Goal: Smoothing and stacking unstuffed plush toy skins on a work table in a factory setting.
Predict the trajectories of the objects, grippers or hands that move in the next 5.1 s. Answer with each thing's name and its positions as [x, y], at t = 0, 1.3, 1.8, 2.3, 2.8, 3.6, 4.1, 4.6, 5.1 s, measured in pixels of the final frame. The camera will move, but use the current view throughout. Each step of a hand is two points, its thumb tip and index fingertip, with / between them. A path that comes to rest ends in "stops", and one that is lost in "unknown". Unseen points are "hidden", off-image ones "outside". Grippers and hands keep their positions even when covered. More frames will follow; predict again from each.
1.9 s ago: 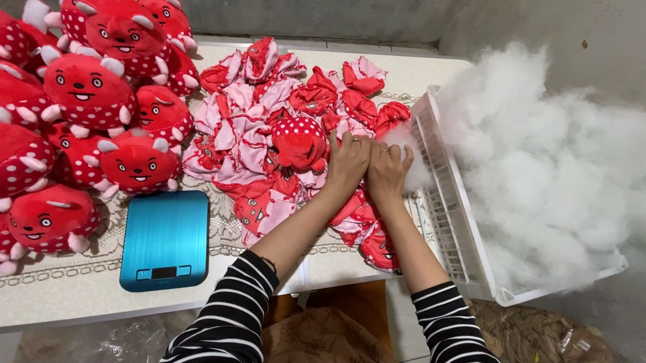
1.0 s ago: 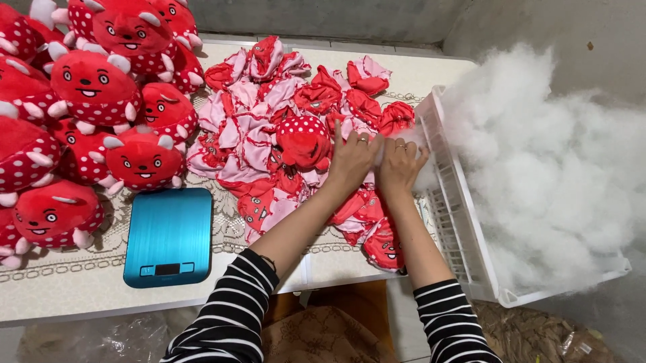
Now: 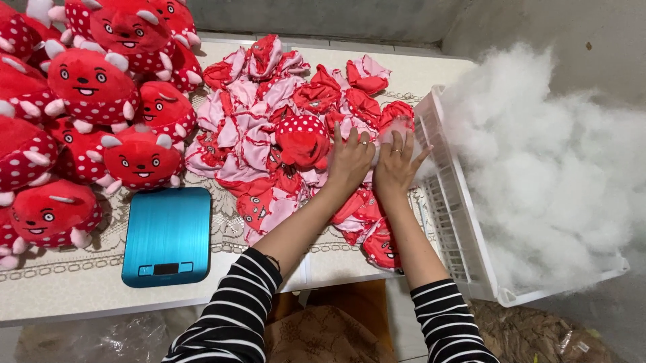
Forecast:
red polka-dot plush toy skin: [303, 141] [290, 143] [289, 144] [295, 141] stops
left hand: [369, 146]/[366, 147] [335, 140]/[333, 141] [318, 141]/[322, 109] [293, 147]/[293, 113] [297, 144]/[287, 114] [289, 142]/[281, 115] [293, 150]/[290, 126] [293, 147]/[287, 122] [301, 152]/[298, 130]
right hand: [386, 147]/[386, 148] [361, 158]/[359, 145] [319, 148]/[329, 111] [309, 154]/[303, 142] [304, 145]/[302, 141] [301, 134]/[293, 127] [294, 125]/[297, 110] [306, 142]/[296, 122] [301, 133]/[294, 118]

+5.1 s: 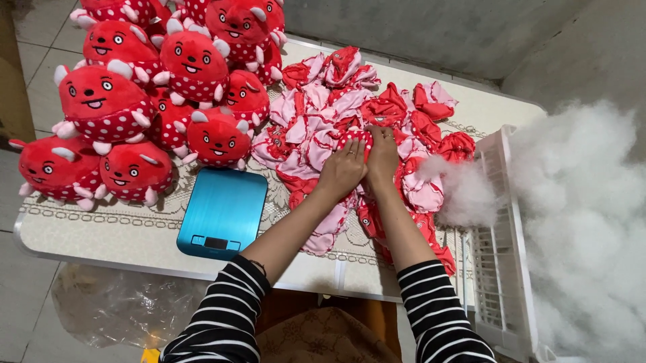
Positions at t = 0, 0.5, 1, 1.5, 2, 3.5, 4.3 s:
left hand: [362, 162]/[365, 141] [351, 152]/[359, 129] [354, 164]/[358, 149] [348, 157]/[354, 138] [350, 165]/[355, 149] stops
right hand: [367, 145]/[364, 129] [369, 161]/[365, 130] [368, 146]/[364, 128] [367, 159]/[367, 125] [360, 146]/[358, 130] [372, 148]/[367, 134] [371, 158]/[360, 133]

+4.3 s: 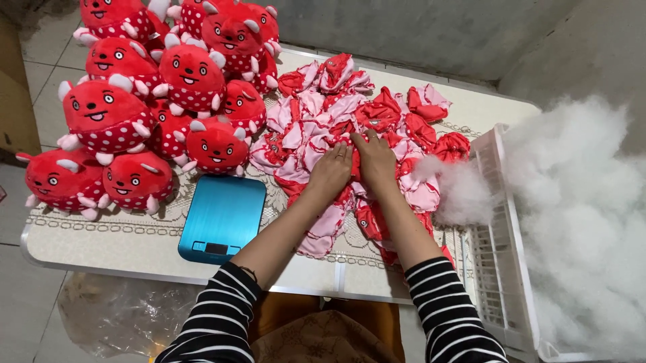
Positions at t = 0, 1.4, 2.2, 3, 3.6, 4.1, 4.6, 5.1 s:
small tuft of white stuffing: [426, 166] [426, 166] [426, 166] [426, 166] [421, 170] [418, 172] [399, 164] [358, 163]
left hand: [347, 165]/[351, 147] [364, 179]/[363, 139] [358, 167]/[363, 133] [348, 163]/[351, 145] [381, 164]/[392, 142] [407, 172]/[415, 162] [391, 158]/[393, 152] [352, 155]/[353, 126]
right hand: [366, 161]/[353, 136] [365, 179]/[377, 137] [364, 168]/[376, 131] [356, 143]/[358, 147] [407, 168]/[423, 139] [408, 176]/[411, 175] [402, 166]/[400, 163] [356, 172]/[355, 165]

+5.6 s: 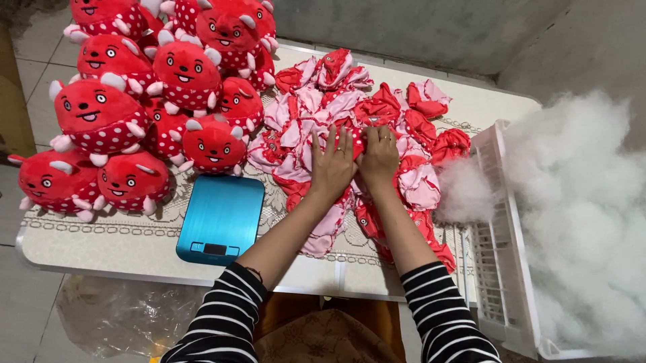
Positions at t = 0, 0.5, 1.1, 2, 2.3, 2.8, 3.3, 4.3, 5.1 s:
left hand: [352, 159]/[351, 133] [350, 163]/[350, 132] [343, 156]/[348, 133] [345, 164]/[352, 139] [343, 165]/[352, 148] [341, 159]/[348, 137] [342, 164]/[349, 146] [346, 169]/[350, 144] [353, 176]/[353, 148]
right hand: [362, 141]/[366, 136] [354, 152]/[352, 127] [362, 156]/[358, 122] [357, 156]/[350, 133] [363, 147]/[357, 125] [356, 150]/[355, 125] [357, 137]/[352, 128] [364, 158]/[354, 126] [364, 146]/[359, 126]

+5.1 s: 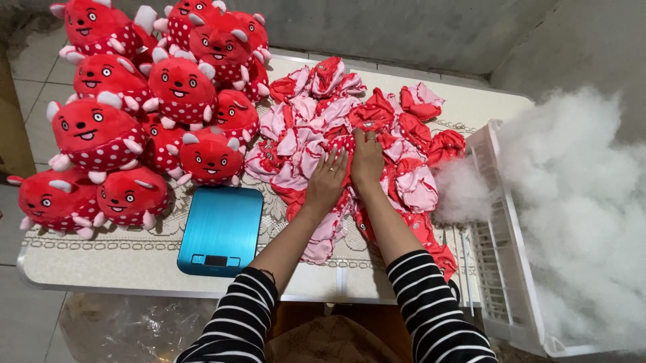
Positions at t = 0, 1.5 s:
left hand: [350, 182]/[348, 154] [347, 167]/[357, 151]
right hand: [359, 151]/[353, 132] [365, 166]/[359, 142]

